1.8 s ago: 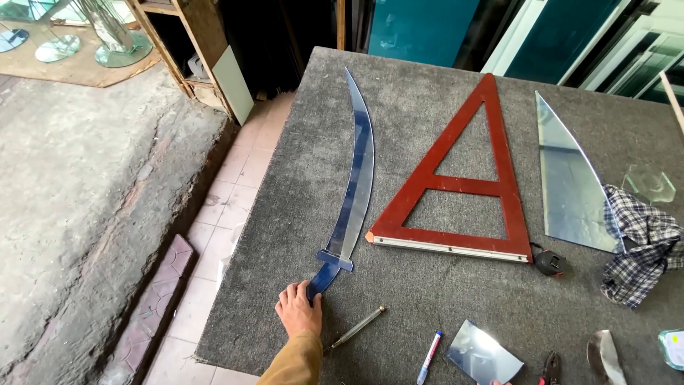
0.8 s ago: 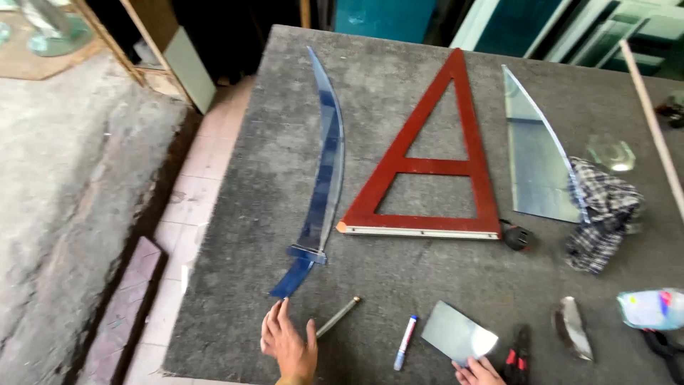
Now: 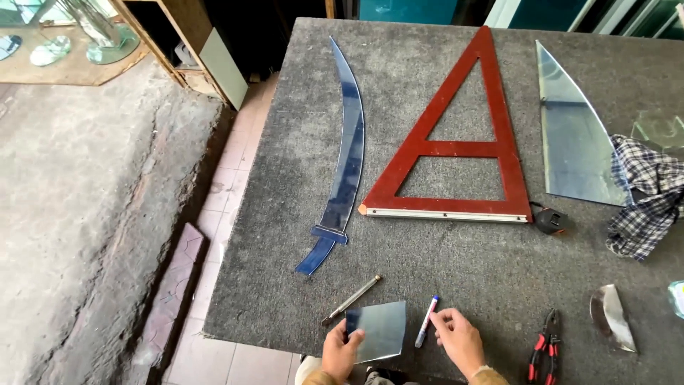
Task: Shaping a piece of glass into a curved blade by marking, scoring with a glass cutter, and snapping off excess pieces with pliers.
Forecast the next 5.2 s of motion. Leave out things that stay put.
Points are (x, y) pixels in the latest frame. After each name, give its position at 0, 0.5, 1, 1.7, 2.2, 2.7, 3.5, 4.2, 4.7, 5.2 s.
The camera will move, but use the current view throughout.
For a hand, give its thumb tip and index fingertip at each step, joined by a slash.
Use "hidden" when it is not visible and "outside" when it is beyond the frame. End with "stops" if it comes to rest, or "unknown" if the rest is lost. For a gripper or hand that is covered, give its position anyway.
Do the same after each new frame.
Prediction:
small mirror glass piece: (376, 330) (298, 310) (286, 290) (280, 282) (280, 281) (278, 281) (278, 283) (277, 287) (240, 279) (273, 287)
white marker with blue cap: (426, 321) (434, 323) (437, 313) (427, 307) (425, 306) (426, 306) (425, 307) (428, 311) stops
left hand: (362, 331)/(365, 322) (278, 308)/(280, 297) (287, 297)/(261, 271) (296, 308)/(271, 267) (296, 306)/(269, 267) (294, 305)/(266, 268) (294, 307)/(261, 268) (270, 305)/(280, 258) (247, 301)/(246, 292) (278, 314)/(268, 276)

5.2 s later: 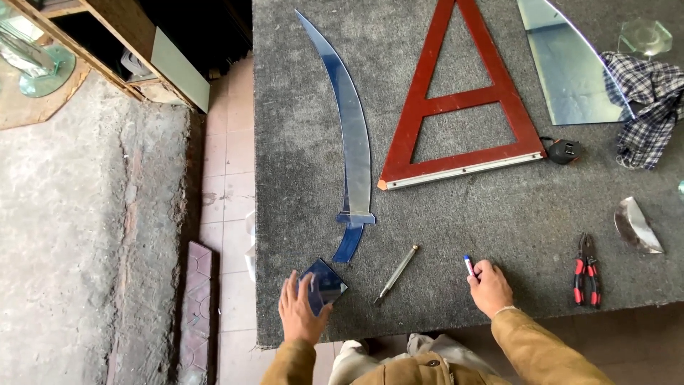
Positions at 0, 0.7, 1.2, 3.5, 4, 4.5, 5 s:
small mirror glass piece: (324, 284) (338, 281) (338, 281) hidden (516, 233) stops
white marker with blue cap: (470, 268) (471, 267) (470, 267) outside outside outside outside
pen-style metal glass cutter: (397, 274) (397, 274) (397, 274) outside outside outside outside
left hand: (329, 307)/(309, 274) (356, 296)/(320, 278) (358, 291)/(320, 276) unknown
right hand: (471, 277)/(476, 274) (470, 276)/(476, 274) (469, 276)/(476, 274) (675, 246)/(677, 256) (659, 247)/(681, 239) (650, 247)/(677, 239) (649, 250)/(676, 241)

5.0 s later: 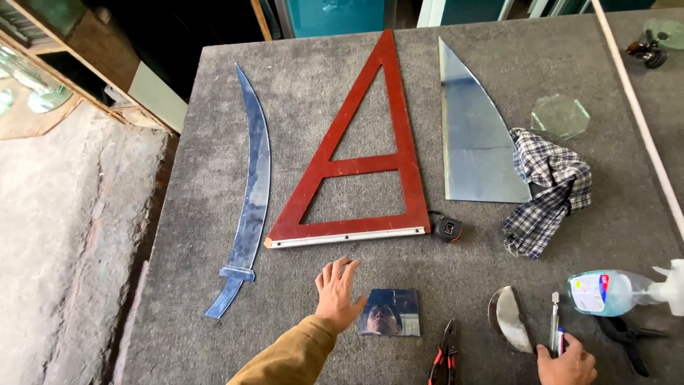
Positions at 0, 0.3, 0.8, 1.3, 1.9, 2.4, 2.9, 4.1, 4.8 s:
small mirror glass piece: (389, 312) (389, 312) (389, 312) (390, 320) (398, 326) (415, 329) stops
pen-style metal glass cutter: (555, 323) (555, 323) (555, 323) (555, 323) (555, 323) (555, 323) (557, 324) (567, 328) (461, 332)
large red triangular set square: (361, 166) (359, 165) (368, 179) (340, 258) (351, 269) stops
red and black pliers: (446, 355) (446, 355) (466, 353) (485, 331) stops
left hand: (365, 295)/(359, 261) (369, 245)/(368, 215) (371, 263)/(379, 233) (341, 372)/(350, 330) (350, 371)/(362, 336) (395, 369)/(393, 306) (395, 370)/(393, 306) (399, 369)/(392, 306) (398, 375)/(393, 312)
right hand: (538, 346)/(567, 341) (529, 342)/(563, 330) (458, 341)/(462, 311) (428, 339)/(416, 297) (437, 355)/(428, 307) (435, 351)/(430, 304) (536, 354)/(552, 352) (560, 322)/(574, 335) (452, 318)/(445, 318)

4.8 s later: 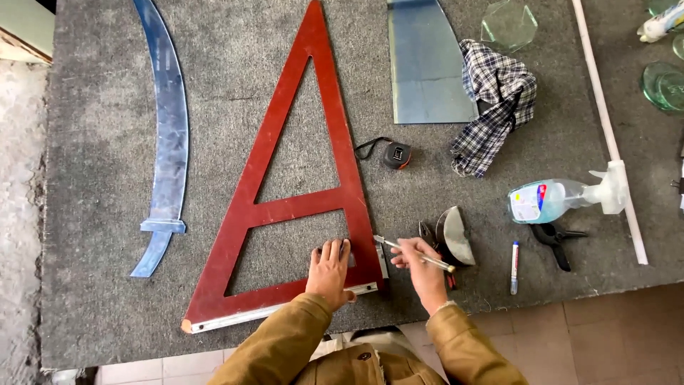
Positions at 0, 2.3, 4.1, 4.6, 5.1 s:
small mirror glass piece: (367, 260) hidden hidden outside outside
red and black pliers: (434, 248) hidden hidden outside outside

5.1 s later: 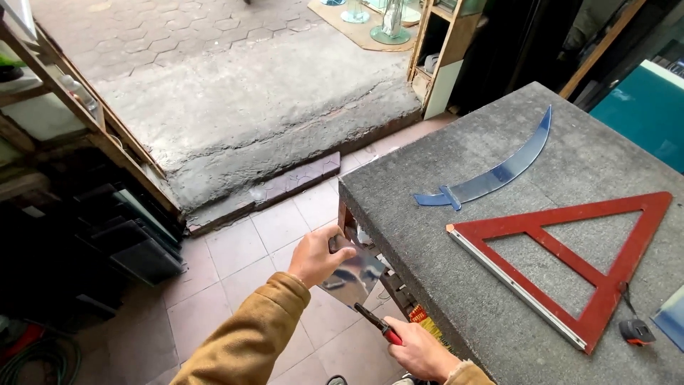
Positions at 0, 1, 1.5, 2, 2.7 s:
small mirror glass piece: (352, 274) (383, 271) (377, 235) (383, 217) (394, 206)
red and black pliers: (385, 328) hidden hidden outside outside
left hand: (355, 251)/(343, 250) (369, 257)/(373, 257) (366, 223)/(368, 220) (381, 233)/(379, 199) (391, 222)/(395, 195)

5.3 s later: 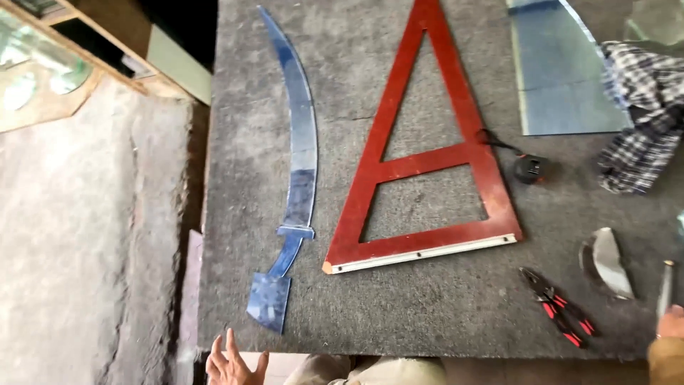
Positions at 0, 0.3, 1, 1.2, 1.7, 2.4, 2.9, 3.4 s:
white marker with blue cap: hidden (626, 307) (244, 362) (248, 340) (219, 308) (224, 303) (226, 305) (234, 307)
left hand: (267, 353)/(228, 331) (266, 333)/(254, 319) (234, 342)/(229, 356) (208, 332)/(213, 339) (203, 335)/(196, 346) stops

